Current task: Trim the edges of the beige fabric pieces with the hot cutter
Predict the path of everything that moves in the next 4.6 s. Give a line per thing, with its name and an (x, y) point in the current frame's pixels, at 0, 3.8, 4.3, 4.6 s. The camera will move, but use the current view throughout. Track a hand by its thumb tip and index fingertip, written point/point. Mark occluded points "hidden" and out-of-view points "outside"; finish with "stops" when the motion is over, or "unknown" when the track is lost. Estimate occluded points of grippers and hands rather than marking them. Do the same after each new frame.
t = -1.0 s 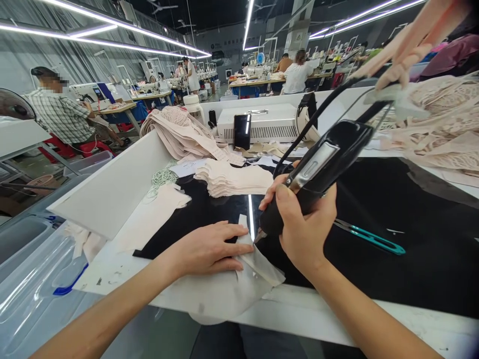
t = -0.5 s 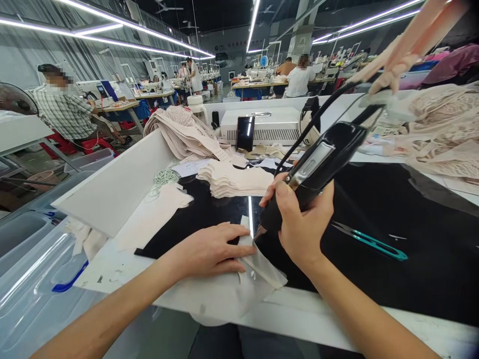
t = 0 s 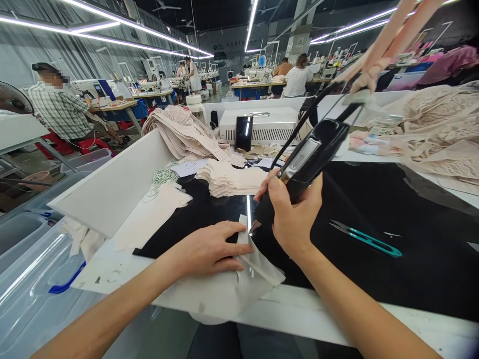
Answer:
black hot cutter: (303, 172) (394, 156) stops
teal thread snips: (368, 239) (294, 283) (288, 289) (286, 288)
beige fabric piece: (243, 280) (254, 290) (251, 295) (251, 297)
left hand: (244, 269)/(253, 250) (284, 287)/(272, 280) (277, 289)/(270, 289) (274, 292)/(269, 291)
right hand: (262, 175)/(286, 174) (297, 280)/(275, 274) (288, 284)/(267, 278) (285, 285)/(268, 279)

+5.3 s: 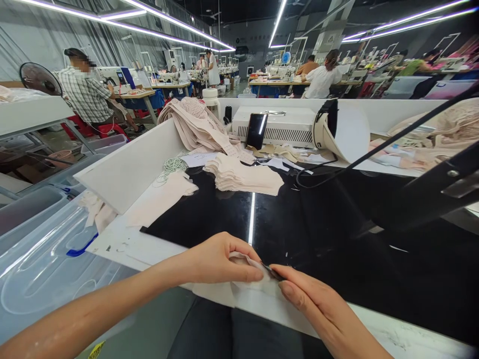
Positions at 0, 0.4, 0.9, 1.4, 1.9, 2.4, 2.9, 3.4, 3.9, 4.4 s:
teal thread snips: (277, 278) (276, 278) (276, 279) (279, 282) (337, 258) (357, 251) stops
beige fabric piece: (243, 284) (244, 287) (244, 289) (245, 293) (245, 283) (260, 285) (267, 296) (262, 292) (257, 286) (257, 284)
left hand: (267, 284)/(259, 282) (266, 288)/(259, 284) (267, 290)/(258, 286) (270, 294)/(264, 291) (279, 261)/(260, 267) (295, 252)/(262, 256) (276, 240)/(253, 264) (267, 239)/(240, 260) (264, 242)/(238, 259) (265, 268)/(237, 263)

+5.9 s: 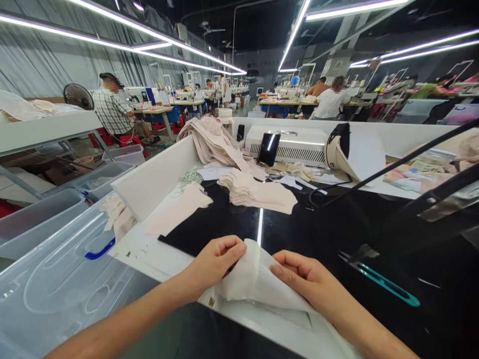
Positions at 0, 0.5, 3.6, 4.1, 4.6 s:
beige fabric piece: (258, 279) (254, 188) hidden hidden hidden
beige fabric piece: hidden hidden (242, 284) (241, 288) (252, 252)
left hand: (263, 244)/(238, 262) (244, 166)/(232, 176) (259, 248)/(243, 267) (273, 246)/(248, 257) (251, 241)/(244, 246)
right hand: (264, 266)/(264, 280) (270, 193)/(265, 202) unknown

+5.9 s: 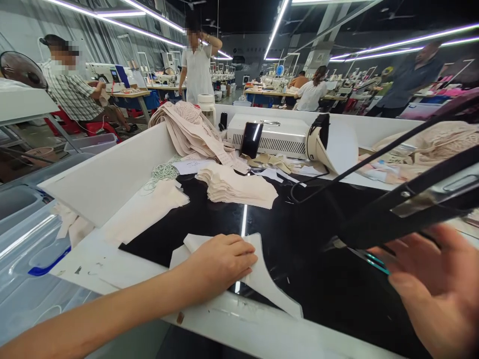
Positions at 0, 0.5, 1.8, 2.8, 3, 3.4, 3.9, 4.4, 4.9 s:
black hot cutter: (415, 204) (373, 172) (338, 175) (334, 178) (332, 179) (332, 176) (329, 178) (324, 177) (322, 176)
left hand: (251, 269)/(252, 268) (261, 261)/(256, 267) (254, 242)/(252, 240) (247, 241)/(248, 244) (246, 241)/(249, 244) (247, 241)/(251, 238) (251, 240)/(253, 249) (241, 248)/(250, 258) (246, 254)/(253, 262)
right hand: (367, 257)/(402, 221) (346, 186)/(344, 177) (311, 180)/(314, 183) (312, 183)/(308, 183) (310, 182)/(307, 184) (315, 179)/(308, 180) (307, 180)/(304, 182) (305, 181)/(300, 181) (300, 182)/(298, 182)

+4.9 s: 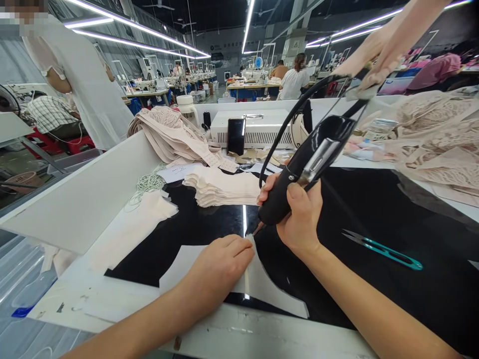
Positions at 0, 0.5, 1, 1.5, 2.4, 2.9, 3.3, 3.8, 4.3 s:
black hot cutter: (303, 170) (305, 170) (305, 167) (307, 166) (302, 167) (294, 170) (309, 156) (393, 207) (391, 208)
beige fabric piece: (247, 276) (248, 279) (248, 278) (249, 279) (250, 279) (250, 280) (234, 268) (204, 253) (203, 254)
left hand: (244, 257)/(252, 263) (257, 261)/(256, 255) (258, 259)/(256, 255) (257, 258)/(257, 255) (259, 259)/(258, 251) (257, 260)/(257, 252) (239, 247)/(244, 243) (260, 290)/(266, 281) (260, 292)/(262, 286)
right hand: (282, 179)/(283, 177) (283, 181)/(285, 179) (283, 179)/(285, 177) (284, 177)/(287, 172) (278, 180)/(283, 176) (268, 183)/(274, 179) (268, 187)/(281, 171) (330, 233)/(329, 201) (329, 239)/(327, 206)

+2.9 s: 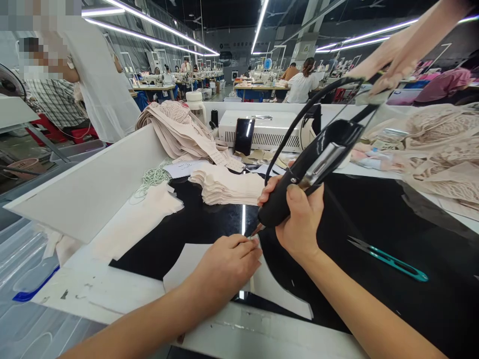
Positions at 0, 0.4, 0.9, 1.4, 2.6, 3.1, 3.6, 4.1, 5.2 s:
black hot cutter: (308, 173) (329, 158) (420, 214) (418, 215) (427, 230) (426, 246) (394, 249) (352, 221) (382, 232)
beige fabric piece: (251, 279) (236, 266) (207, 250) stops
left hand: (260, 260)/(259, 252) (242, 247)/(247, 243) (263, 290)/(268, 282) (263, 292)/(265, 286) (263, 293)/(268, 283) (250, 292)/(254, 286) (254, 295)/(258, 287) stops
right hand: (282, 183)/(286, 180) (284, 188)/(294, 173) (353, 237)/(345, 206) (351, 242)/(344, 210) (347, 254)/(343, 221) (350, 262)/(351, 223) (350, 259)/(356, 220) (304, 226)/(320, 202) (326, 236)/(340, 212)

